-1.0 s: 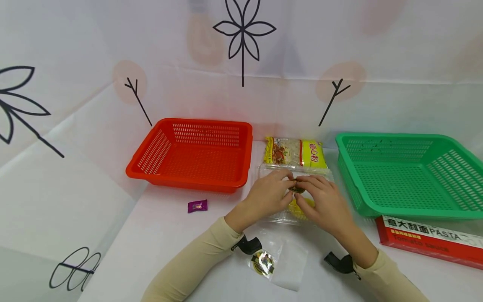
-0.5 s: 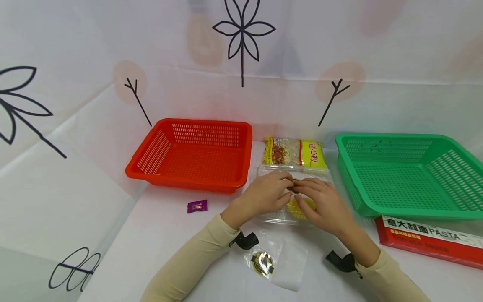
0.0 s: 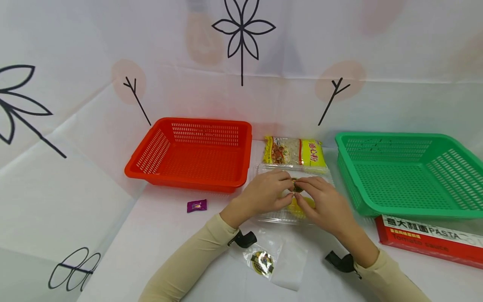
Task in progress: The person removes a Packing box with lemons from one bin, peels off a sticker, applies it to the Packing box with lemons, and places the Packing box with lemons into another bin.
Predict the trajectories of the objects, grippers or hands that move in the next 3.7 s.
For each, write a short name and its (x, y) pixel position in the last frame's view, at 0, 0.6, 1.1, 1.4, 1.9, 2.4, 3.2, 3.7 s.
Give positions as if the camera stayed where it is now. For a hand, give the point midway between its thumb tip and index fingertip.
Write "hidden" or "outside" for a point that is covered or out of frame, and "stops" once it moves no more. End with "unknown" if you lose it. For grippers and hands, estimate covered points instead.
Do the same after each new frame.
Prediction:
left hand: (300, 192) (300, 182) (300, 182) (293, 180) (289, 179) (292, 184) (294, 187) (294, 188)

